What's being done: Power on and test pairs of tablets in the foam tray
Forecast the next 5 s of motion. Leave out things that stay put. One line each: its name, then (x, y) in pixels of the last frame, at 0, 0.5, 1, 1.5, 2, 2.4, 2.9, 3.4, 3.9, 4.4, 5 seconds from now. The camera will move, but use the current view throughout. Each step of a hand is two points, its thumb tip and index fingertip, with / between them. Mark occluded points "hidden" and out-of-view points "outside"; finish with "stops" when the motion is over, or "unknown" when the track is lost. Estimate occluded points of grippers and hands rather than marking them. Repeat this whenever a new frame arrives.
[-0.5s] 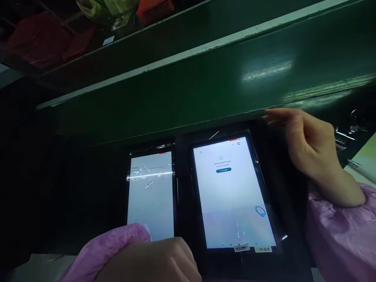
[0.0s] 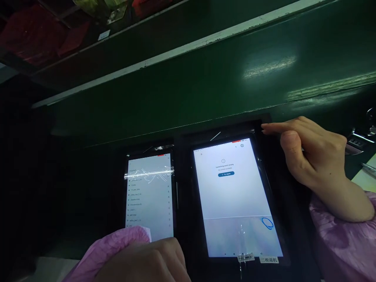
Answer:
right hand: (282, 130)/(257, 135) (270, 135)/(255, 134) (264, 154)/(262, 151) (245, 161)/(255, 150) (246, 161)/(256, 152) (224, 218)/(225, 194) (278, 221)/(252, 200) outside outside (359, 211)/(358, 197) (348, 228)/(345, 195)

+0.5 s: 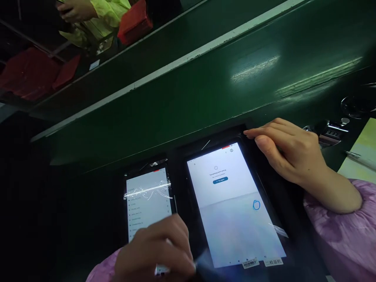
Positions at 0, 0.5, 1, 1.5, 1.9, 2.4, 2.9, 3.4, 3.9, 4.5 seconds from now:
clear silver pen: (361, 161) (361, 161) (361, 161) (361, 161) (361, 161) (361, 161) outside outside outside outside
left hand: (189, 264)/(191, 278) (225, 165)/(239, 148) (235, 154)/(247, 147) (235, 154)/(248, 145) (187, 178)/(200, 165) unknown
right hand: (253, 138)/(242, 138) (253, 155)/(252, 152) (239, 163)/(247, 151) (240, 163)/(249, 154) (220, 224)/(222, 200) (275, 220)/(249, 202) outside outside (352, 199)/(353, 184) (338, 218)/(338, 184)

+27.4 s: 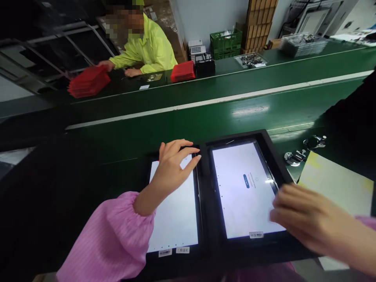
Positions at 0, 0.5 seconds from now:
clear screen film with labels: (246, 188) (224, 119)
right hand: (279, 205)/(271, 220) (247, 94)/(257, 97)

